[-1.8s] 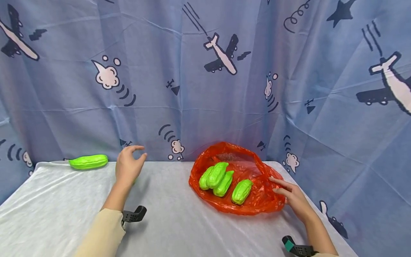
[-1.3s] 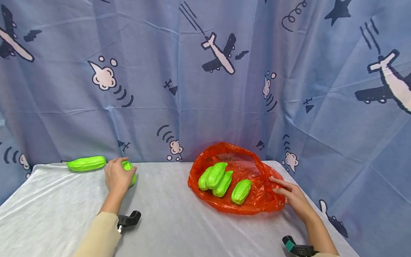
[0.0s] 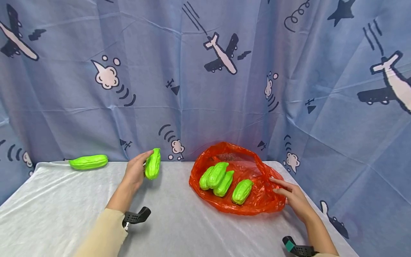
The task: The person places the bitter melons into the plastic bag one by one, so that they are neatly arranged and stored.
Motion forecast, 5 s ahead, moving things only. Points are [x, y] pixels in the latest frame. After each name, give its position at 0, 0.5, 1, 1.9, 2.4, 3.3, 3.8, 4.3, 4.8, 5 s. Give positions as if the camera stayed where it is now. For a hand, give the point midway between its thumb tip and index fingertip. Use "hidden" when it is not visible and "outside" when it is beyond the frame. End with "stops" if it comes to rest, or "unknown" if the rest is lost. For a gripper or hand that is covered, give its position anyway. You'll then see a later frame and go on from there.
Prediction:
green bitter melon: [153, 164] [158, 162] [162, 162] [178, 162] [200, 162] [234, 168] [241, 178] stops
left hand: [160, 151] [166, 153] [173, 154] [189, 156] [211, 155] [245, 162] [253, 170] stops

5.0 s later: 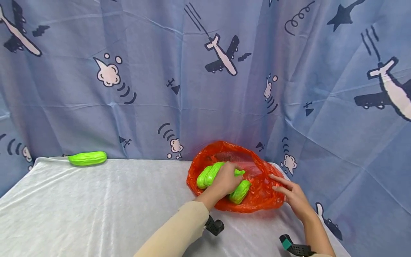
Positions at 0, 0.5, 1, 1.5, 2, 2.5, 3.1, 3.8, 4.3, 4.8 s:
green bitter melon: [88, 158] [88, 158] [88, 158] [88, 158] [88, 158] [88, 158] [88, 158] [90, 161] [93, 160] [98, 156]
left hand: [249, 173] [234, 162] [199, 154] [167, 152] [146, 154] [122, 153] [103, 152] [100, 153] [93, 154] [99, 150]

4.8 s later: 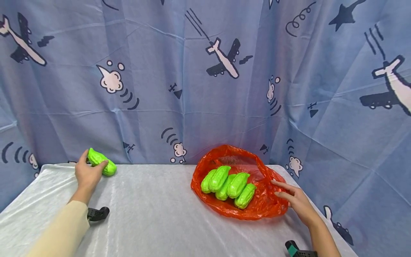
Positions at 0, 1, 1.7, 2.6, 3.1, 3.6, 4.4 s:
green bitter melon: [101, 162] [134, 153] [172, 153] [216, 159] [225, 164] [231, 171] [232, 175]
left hand: [103, 155] [139, 148] [179, 151] [225, 156] [234, 161] [241, 166] [242, 171]

